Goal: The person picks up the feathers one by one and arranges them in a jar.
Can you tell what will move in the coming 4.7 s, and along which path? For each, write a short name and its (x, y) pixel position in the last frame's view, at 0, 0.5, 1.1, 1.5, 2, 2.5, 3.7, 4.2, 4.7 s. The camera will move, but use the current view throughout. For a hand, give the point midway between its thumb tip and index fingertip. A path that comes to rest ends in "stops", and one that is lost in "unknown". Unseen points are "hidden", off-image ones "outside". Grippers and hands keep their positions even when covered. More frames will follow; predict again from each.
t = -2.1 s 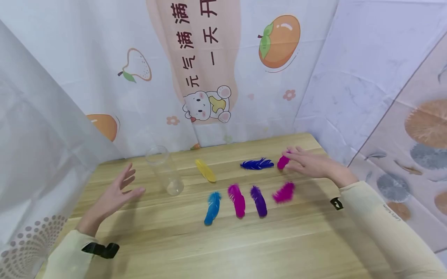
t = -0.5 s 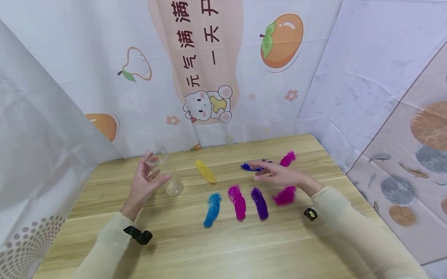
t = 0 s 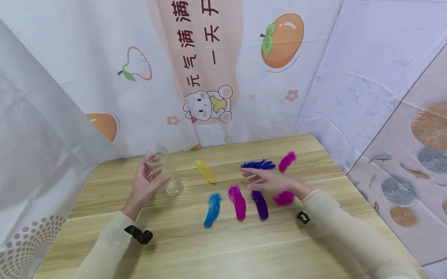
left hand: (158, 166) (159, 169) (162, 173) (163, 175) stops
right hand: (243, 179) (239, 181) (236, 191) (236, 196) (237, 197) (232, 196) (224, 198) stops

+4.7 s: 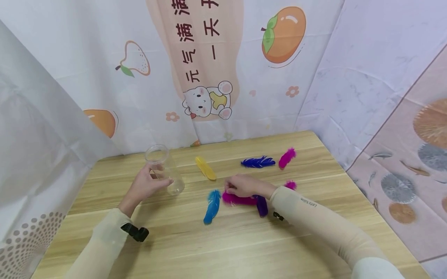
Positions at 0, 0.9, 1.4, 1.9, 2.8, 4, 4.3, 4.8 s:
long magenta feather: (240, 200) (235, 198) (232, 194) (231, 193) (227, 182) (204, 172) (197, 166) (190, 159)
right hand: (225, 194) (224, 182) (222, 181) (220, 184) (216, 171) (192, 159) (187, 153) (181, 146)

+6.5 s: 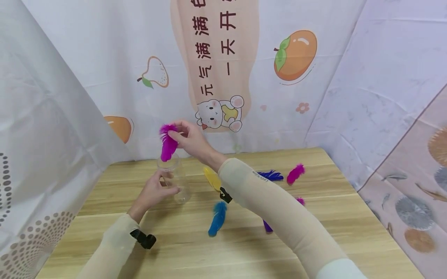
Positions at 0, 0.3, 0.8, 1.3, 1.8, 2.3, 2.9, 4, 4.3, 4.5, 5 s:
long magenta feather: (168, 143) (168, 145) (167, 148) (168, 153) (167, 158) (167, 158) (167, 158) (183, 186) stops
right hand: (164, 130) (163, 132) (162, 135) (159, 140) (158, 145) (159, 146) (160, 145) (163, 143) (174, 146) (180, 160) (190, 200)

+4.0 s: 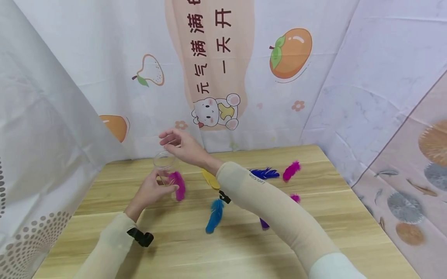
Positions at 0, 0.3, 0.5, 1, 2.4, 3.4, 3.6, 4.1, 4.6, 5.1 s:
right hand: (158, 142) (169, 145) (176, 159) (186, 198) (215, 208) (213, 210) stops

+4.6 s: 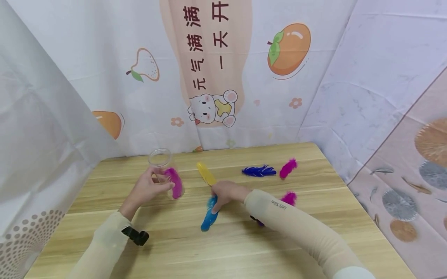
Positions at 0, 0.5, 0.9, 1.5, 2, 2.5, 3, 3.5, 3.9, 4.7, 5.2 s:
light blue feather: (210, 214) (211, 213) (210, 214) (211, 208) (206, 200) (202, 197) (200, 192) (198, 189) (190, 175) (183, 162) (180, 158)
right hand: (212, 208) (208, 209) (209, 212) (203, 203) (196, 194) (194, 194) (193, 187) (188, 184) (182, 167) (179, 158) (172, 152)

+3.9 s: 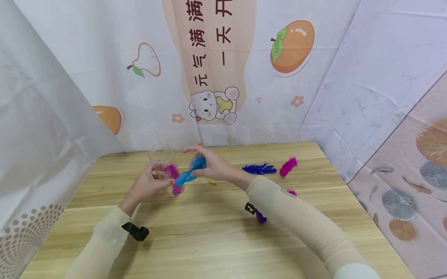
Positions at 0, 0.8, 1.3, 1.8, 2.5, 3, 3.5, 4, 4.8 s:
light blue feather: (191, 172) (184, 159) (181, 155) (173, 145) (165, 145) (161, 145) (167, 164) (174, 183) (174, 183)
right hand: (183, 163) (180, 155) (174, 148) (166, 138) (155, 143) (152, 144) (150, 146) (151, 140) (191, 152)

